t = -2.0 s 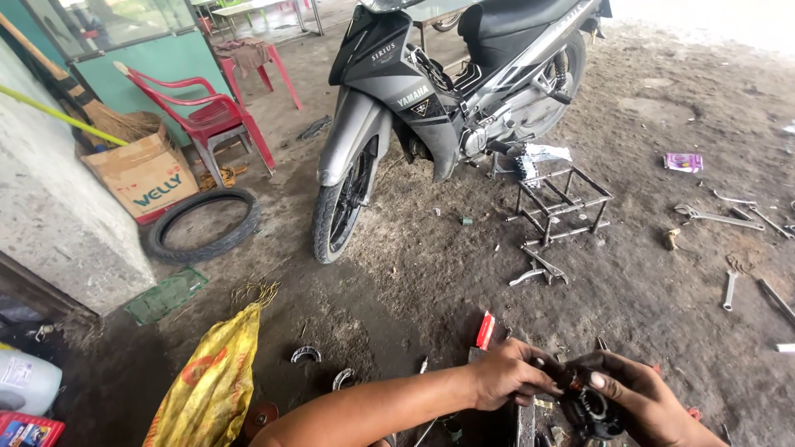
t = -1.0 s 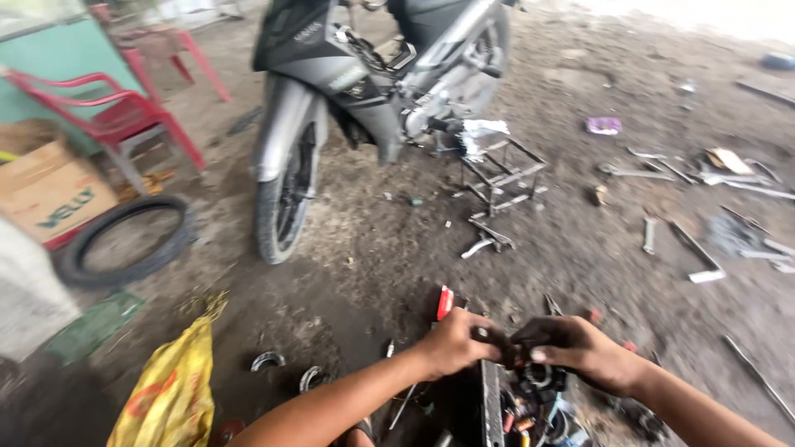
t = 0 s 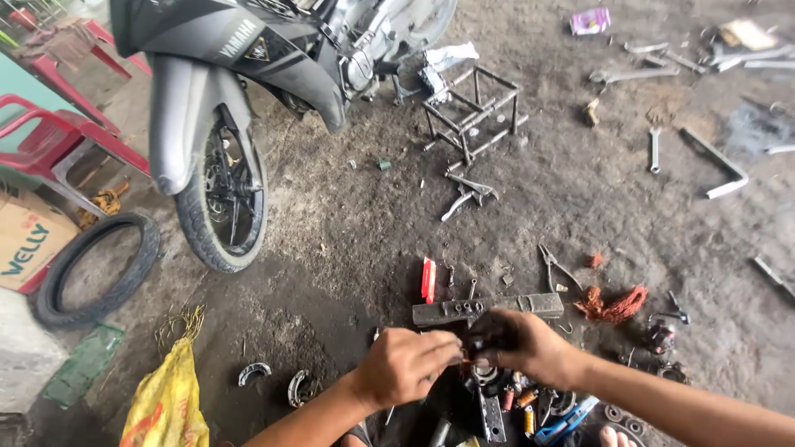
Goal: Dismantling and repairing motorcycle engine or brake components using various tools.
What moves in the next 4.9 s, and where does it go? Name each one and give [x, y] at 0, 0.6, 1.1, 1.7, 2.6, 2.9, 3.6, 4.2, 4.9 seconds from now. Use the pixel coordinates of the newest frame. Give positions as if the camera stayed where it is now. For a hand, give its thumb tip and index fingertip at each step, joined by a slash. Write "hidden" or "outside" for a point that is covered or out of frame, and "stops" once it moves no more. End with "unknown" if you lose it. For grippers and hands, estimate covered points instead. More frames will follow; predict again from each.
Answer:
black stator with copper coils: [484, 360] [493, 349] [513, 406] [496, 355] [479, 367] [480, 366] [472, 343] [478, 354] [501, 350]
small steel punch: [420, 336] [425, 317] [437, 326] [452, 338] [438, 344] [436, 344] [428, 333] [434, 361] [424, 336]
small tuft of copper wire: [465, 361] [467, 317] [572, 282] hidden hidden hidden hidden hidden hidden
left hand: [450, 364]/[453, 351] [456, 315]/[454, 313] [551, 287]/[538, 262] [483, 366]/[482, 341] [455, 360]/[455, 352] [457, 364]/[457, 362] [454, 343]/[448, 348] [460, 355]/[449, 357] [454, 329]/[454, 330]
right hand: [487, 366]/[473, 339] [496, 343]/[506, 321] [511, 415]/[507, 385] [503, 371]/[494, 346] [481, 371]/[468, 343] [486, 380]/[468, 353] [495, 377]/[484, 357] [503, 392]/[493, 364] [519, 390]/[510, 371]

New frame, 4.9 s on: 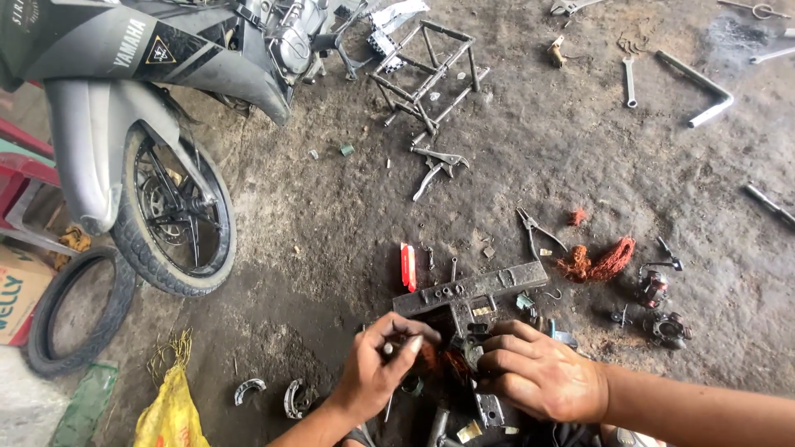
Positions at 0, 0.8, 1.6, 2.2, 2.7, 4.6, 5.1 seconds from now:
black stator with copper coils: [476, 356] [511, 398] [504, 336] [481, 330] [481, 314] [573, 313] [527, 338]
small steel punch: [389, 350] hidden [455, 328] [424, 310] [426, 297] hidden [458, 312]
left hand: [421, 341]/[425, 338] [544, 259]/[539, 245] [488, 365]/[488, 321] [447, 318]/[461, 303] [454, 314]/[457, 299] unknown
right hand: [498, 399]/[486, 382] [522, 431]/[516, 420] [516, 355]/[512, 330] [498, 308]/[489, 305] [495, 311]/[496, 298] [590, 322]/[582, 294] [537, 330]/[520, 312]

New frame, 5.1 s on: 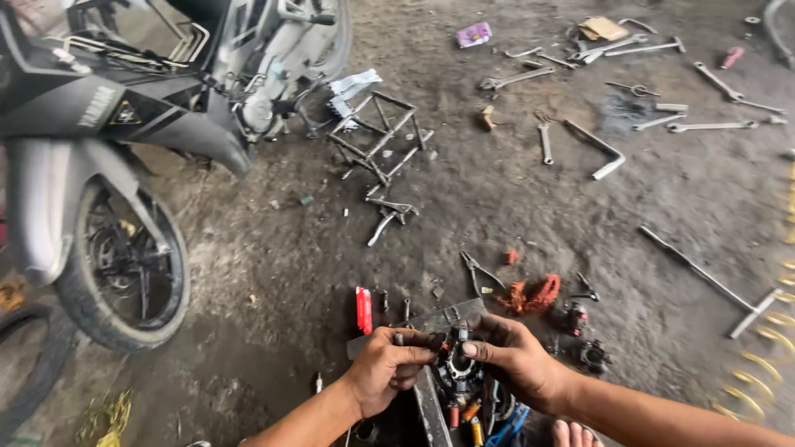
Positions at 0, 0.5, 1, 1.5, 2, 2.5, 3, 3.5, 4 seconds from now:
black stator with copper coils: [458, 359] [408, 367] [436, 357] [470, 416] [487, 394] [449, 360] [404, 361] [390, 352] [384, 346]
small steel punch: [399, 339] [347, 348] [349, 329] hidden hidden hidden [337, 355] [333, 361] [326, 327]
left hand: [427, 354]/[435, 348] [379, 355]/[383, 349] [386, 327]/[388, 325] [470, 290]/[468, 272] [465, 399]/[476, 367] [426, 363]/[425, 342] [373, 353]/[378, 328] [358, 339]/[359, 323] [359, 324]/[367, 314]
right hand: [464, 349]/[452, 336] [415, 339]/[395, 348] [426, 346]/[406, 368] [457, 389]/[446, 408] [479, 376]/[465, 401] [453, 348]/[443, 343] [423, 343]/[410, 337] [411, 363]/[394, 340] [398, 373]/[382, 345]

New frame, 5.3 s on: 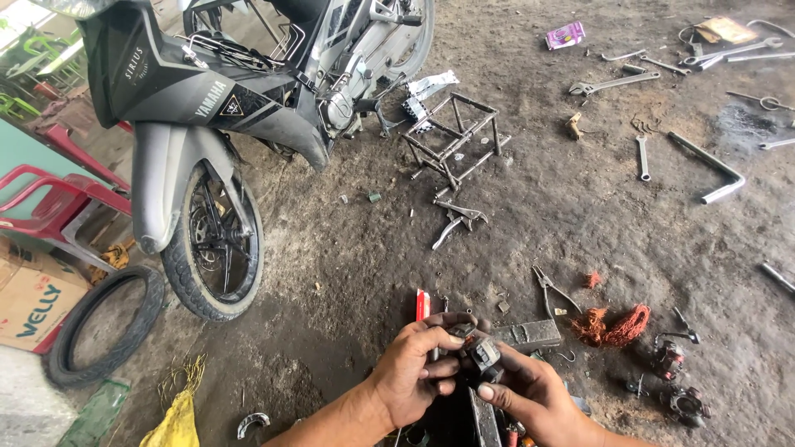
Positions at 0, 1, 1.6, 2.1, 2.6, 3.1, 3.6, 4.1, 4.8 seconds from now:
black stator with copper coils: [477, 355] [482, 343] [483, 341] [483, 342] [487, 349] [484, 343] stops
small steel punch: [434, 354] hidden hidden hidden [427, 332] hidden hidden hidden hidden
right hand: [485, 390]/[470, 349] [497, 361]/[488, 338] [496, 365]/[487, 341] [498, 365]/[488, 339] [513, 347]/[492, 330] [497, 359]/[492, 338] [497, 355]/[492, 337] [497, 355]/[491, 339] [495, 371]/[500, 339]

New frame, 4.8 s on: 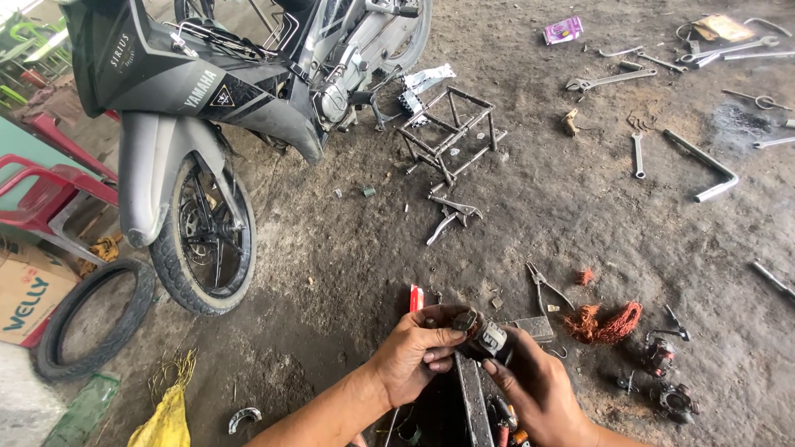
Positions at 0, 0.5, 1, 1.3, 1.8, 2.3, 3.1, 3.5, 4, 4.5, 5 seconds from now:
black stator with copper coils: [482, 337] [473, 373] [471, 372] [475, 373] [477, 371] [477, 374] [482, 379] [483, 379] [487, 380] [489, 348] [474, 345]
left hand: [458, 331]/[466, 314] [447, 343]/[468, 324] [444, 341]/[470, 324] [449, 347]/[474, 330] [457, 348]/[476, 331] [457, 341]/[473, 326] [454, 353]/[477, 339] [457, 351]/[480, 337] [459, 353]/[478, 341] [468, 338]/[465, 343] [458, 341]/[458, 331]
right hand: [490, 367]/[495, 335] [471, 415]/[478, 349] [478, 417]/[470, 343] [487, 419]/[472, 347] [487, 417]/[479, 344] [488, 417]/[483, 346] [488, 416]/[478, 350] [491, 417]/[482, 351] [495, 422]/[482, 346] [503, 366]/[488, 329] [487, 352]/[486, 346]

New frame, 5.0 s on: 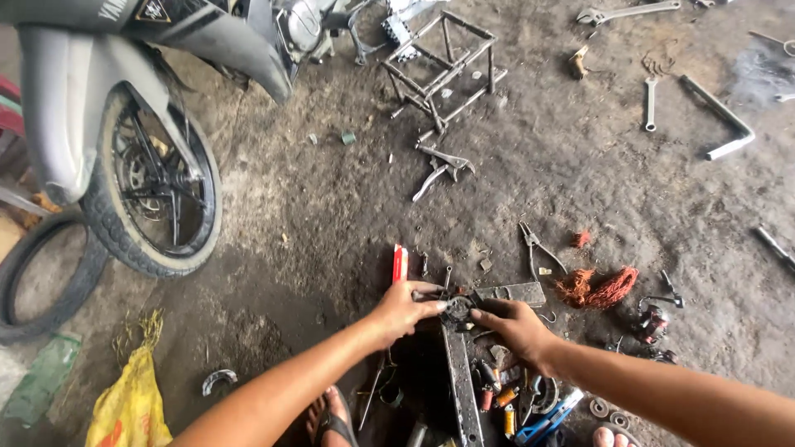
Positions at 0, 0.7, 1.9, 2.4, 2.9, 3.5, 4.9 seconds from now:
black stator with copper coils: [458, 309] [441, 295] [446, 293] [446, 288] [447, 290] stops
metal-handled hammer: [416, 436] [416, 436] [416, 436] hidden hidden [526, 334] [488, 287]
left hand: [441, 304]/[441, 292] [440, 285]/[444, 277] [416, 266]/[422, 267] [451, 287]/[449, 274] [454, 285]/[459, 274] [459, 285]/[456, 279] [456, 302]/[462, 289]
right hand: [471, 316]/[469, 307] [445, 312]/[442, 319] outside unknown

